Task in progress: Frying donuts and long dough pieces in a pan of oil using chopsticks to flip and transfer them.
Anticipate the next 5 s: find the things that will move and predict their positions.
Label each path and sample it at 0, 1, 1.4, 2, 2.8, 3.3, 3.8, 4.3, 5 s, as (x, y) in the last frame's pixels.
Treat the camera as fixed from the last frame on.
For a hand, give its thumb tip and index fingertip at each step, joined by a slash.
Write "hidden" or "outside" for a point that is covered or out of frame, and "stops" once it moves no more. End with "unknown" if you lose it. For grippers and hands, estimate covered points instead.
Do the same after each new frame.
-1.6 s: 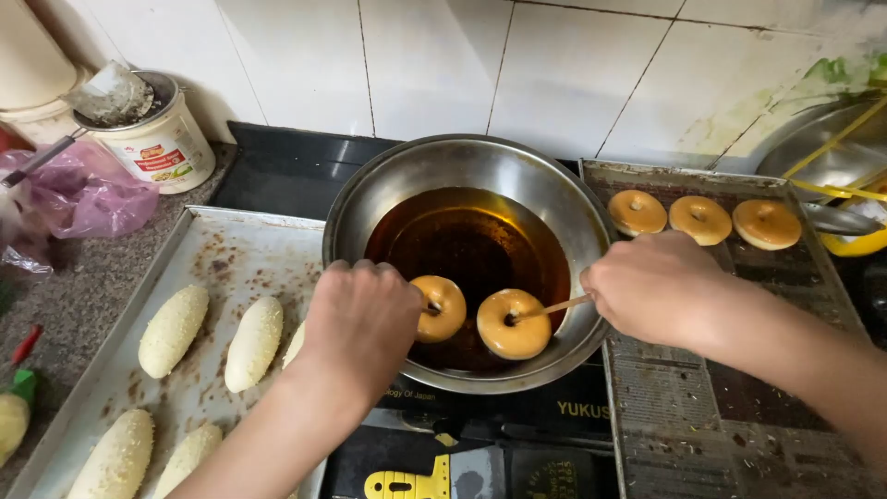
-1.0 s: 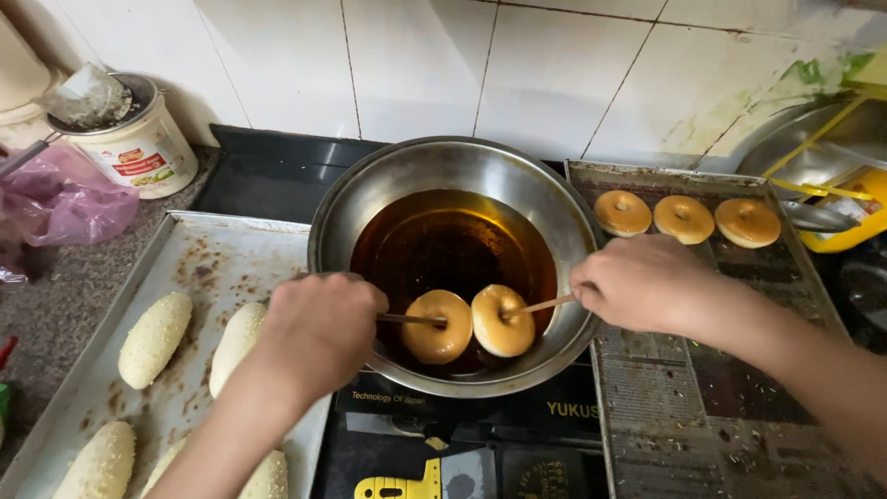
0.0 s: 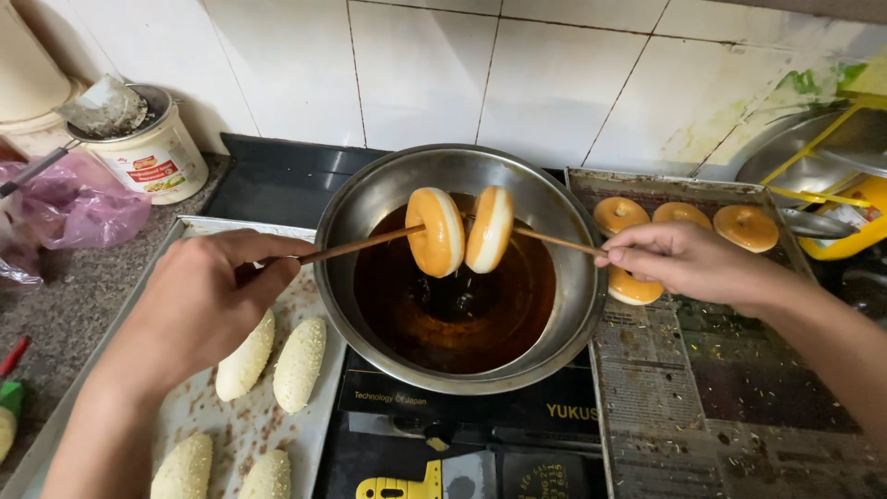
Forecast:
golden fried ring donut: (435, 231) (442, 239) (442, 241) (438, 243) (442, 228) (436, 265) (436, 269) (440, 238) (447, 263)
golden fried ring donut: (489, 230) (490, 240) (491, 240) (493, 240) (494, 221) (480, 250) (476, 252) (491, 224) (496, 251)
wooden chopstick: (358, 245) (369, 250) (369, 252) (364, 254) (363, 247) (375, 276) (373, 283) (365, 261) (383, 280)
wooden chopstick: (557, 241) (558, 249) (559, 249) (562, 249) (560, 237) (539, 262) (534, 265) (553, 238) (549, 260)
left hand: (288, 268)/(308, 261) (302, 274)/(317, 263) (301, 277)/(319, 264) (300, 278)/(310, 270) (304, 282)/(319, 268) (327, 294)/(341, 278) (329, 305)/(339, 289) (318, 296)/(336, 275) (344, 308)/(359, 289)
right hand: (614, 256)/(591, 262) (613, 262)/(594, 271) (613, 262)/(597, 271) (616, 263)/(600, 273) (623, 261)/(604, 263) (595, 279)/(578, 282) (585, 286)/(575, 289) (608, 265)/(588, 264) (597, 281)/(583, 287)

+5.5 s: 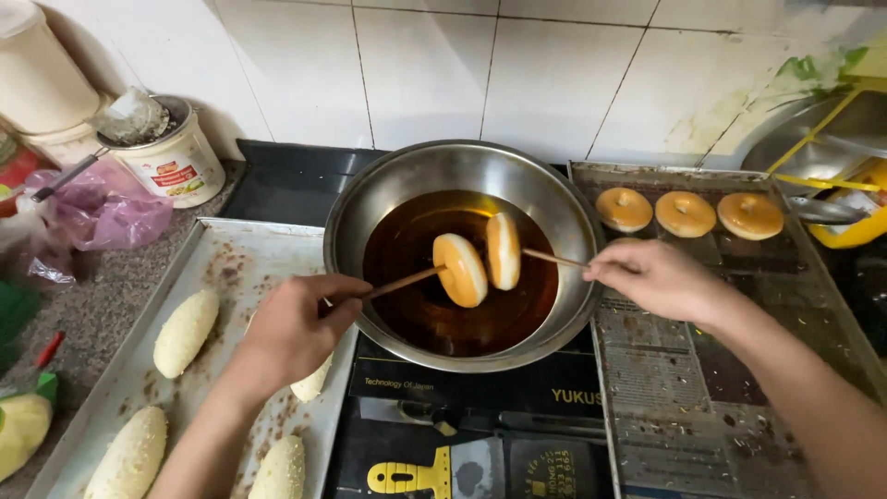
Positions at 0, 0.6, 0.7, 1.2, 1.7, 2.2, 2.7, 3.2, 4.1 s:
golden fried ring donut: (460, 270) (461, 202) (460, 202) (459, 228) (474, 259) (489, 265) (712, 315) (715, 303) (707, 266)
golden fried ring donut: (503, 251) (520, 192) (519, 194) (510, 209) (516, 236) (518, 238) (738, 282) (819, 338) (780, 275)
wooden chopstick: (399, 283) (382, 234) (380, 234) (391, 258) (420, 285) (462, 298) (710, 358) (737, 317) (741, 261)
wooden chopstick: (556, 259) (588, 211) (586, 211) (570, 227) (574, 244) (598, 248) (845, 316) outside (872, 279)
left hand: (356, 304)/(373, 292) (333, 275)/(347, 256) (325, 276)/(341, 253) (344, 295)/(358, 270) (388, 313)/(396, 295) (438, 346)/(438, 317) (690, 415)/(690, 383) (705, 372)/(725, 332) (732, 270)/(721, 278)
right hand: (594, 274)/(583, 277) (641, 236)/(621, 240) (642, 237)/(623, 244) (622, 255)/(605, 255) (616, 263)/(599, 266) (644, 265)/(624, 268) outside/(856, 344) outside outside

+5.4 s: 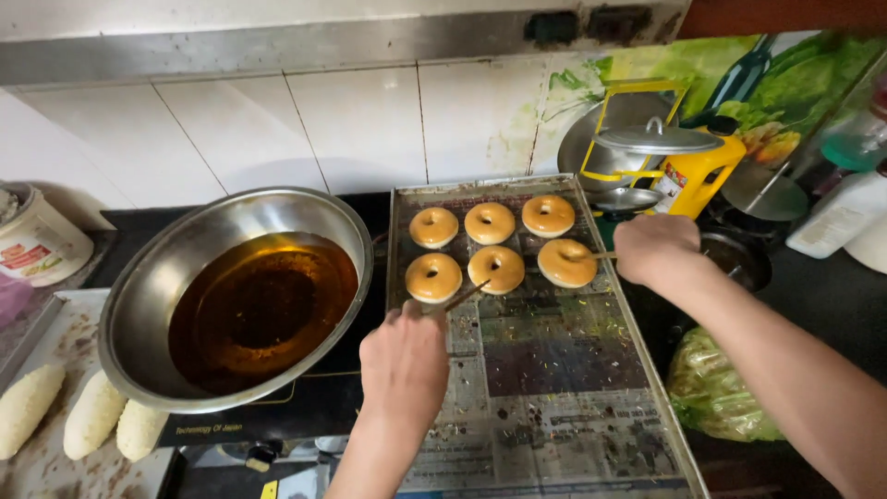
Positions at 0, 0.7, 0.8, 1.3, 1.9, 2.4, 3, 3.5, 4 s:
wooden chopstick: (462, 297) (416, 421) (411, 433) (405, 457) (403, 470) (405, 481) (405, 481) (405, 481) hidden
wooden chopstick: (596, 256) (460, 424) (439, 442) (411, 457) (410, 468) (412, 479) (412, 479) (412, 479) hidden
metal scraper with yellow handle: (277, 489) (277, 489) (277, 489) (277, 489) (277, 489) outside outside outside outside
left hand: (412, 342)/(431, 338) outside/(401, 474) outside/(398, 488) outside outside outside outside outside outside
right hand: (645, 250)/(646, 273) outside/(470, 449) outside/(447, 470) outside/(410, 495) outside outside/(433, 495) outside outside outside

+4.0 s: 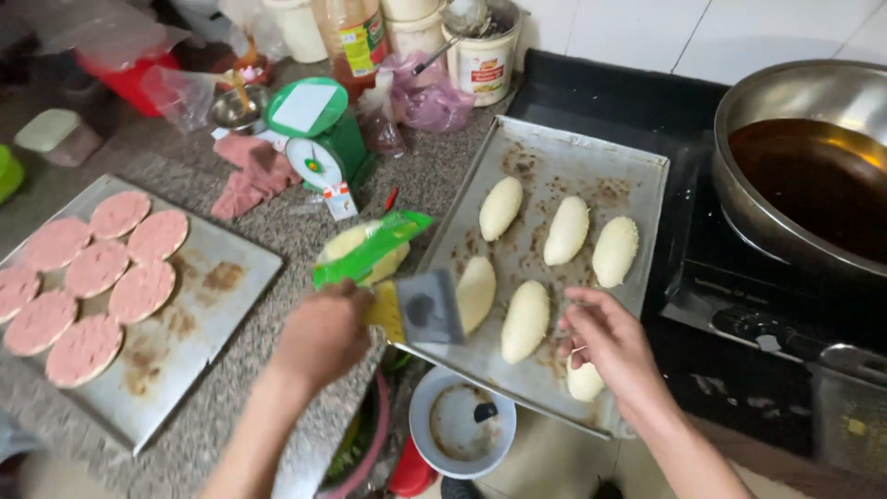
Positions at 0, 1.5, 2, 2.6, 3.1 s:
metal scraper with yellow handle: (392, 312) (402, 279) (420, 292) (417, 284) (419, 284)
left hand: (349, 324)/(363, 314) (365, 279)/(367, 281) (387, 277)/(389, 277) (385, 251)/(391, 255) (387, 251)/(402, 252)
right hand: (572, 311)/(564, 295) (468, 267)/(503, 268) (457, 277)/(496, 274) (445, 273)/(490, 271) (449, 276)/(492, 272)

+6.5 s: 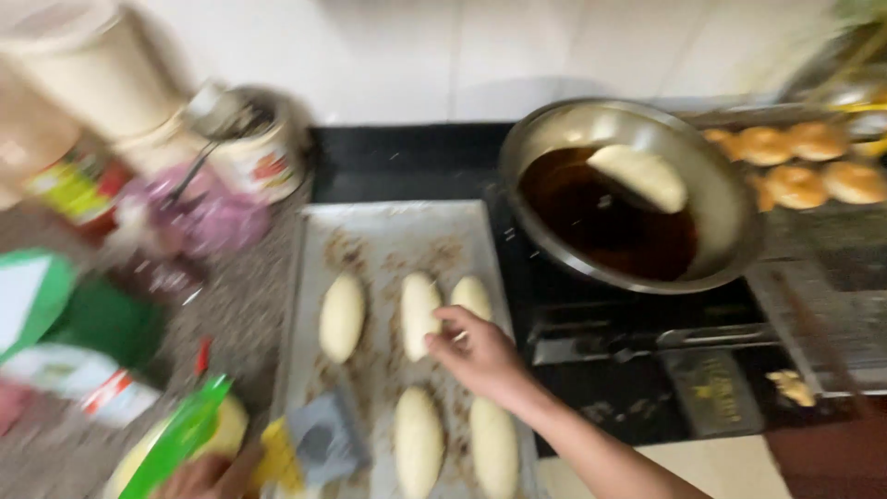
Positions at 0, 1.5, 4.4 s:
long crumb-coated dough piece: (419, 442) (418, 444) (602, 179)
right hand: (428, 340)/(432, 319) (394, 443)/(442, 405) (574, 224)/(577, 199)

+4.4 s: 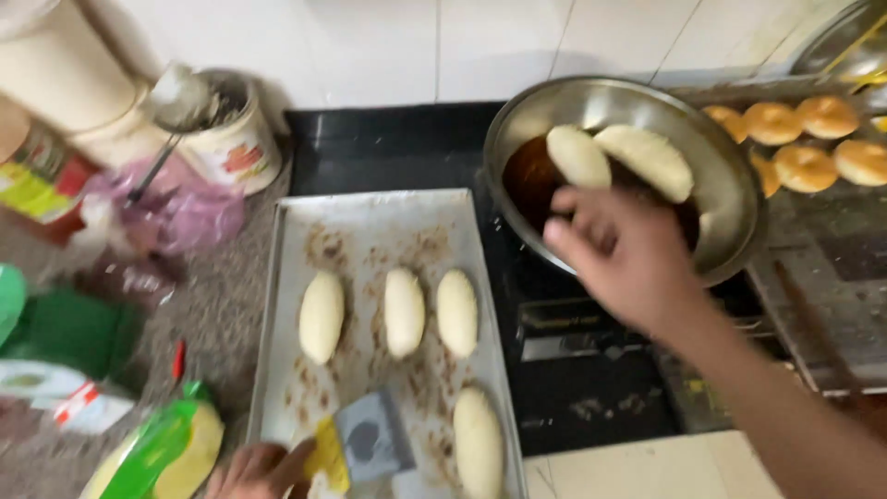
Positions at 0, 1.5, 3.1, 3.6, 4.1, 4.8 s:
metal scraper with yellow handle: (333, 450) (418, 458) hidden hidden (261, 422) (242, 323)
long crumb-coated dough piece: (478, 444) (476, 447) (556, 181) (549, 193) (535, 192) hidden
left hand: (302, 489)/(309, 440) (384, 470)/(402, 455) unknown
right hand: (553, 232)/(557, 204) (458, 445)/(507, 403) (530, 172)/(568, 126) (526, 190)/(558, 142) (495, 115)/(526, 74) (302, 293)/(347, 278)

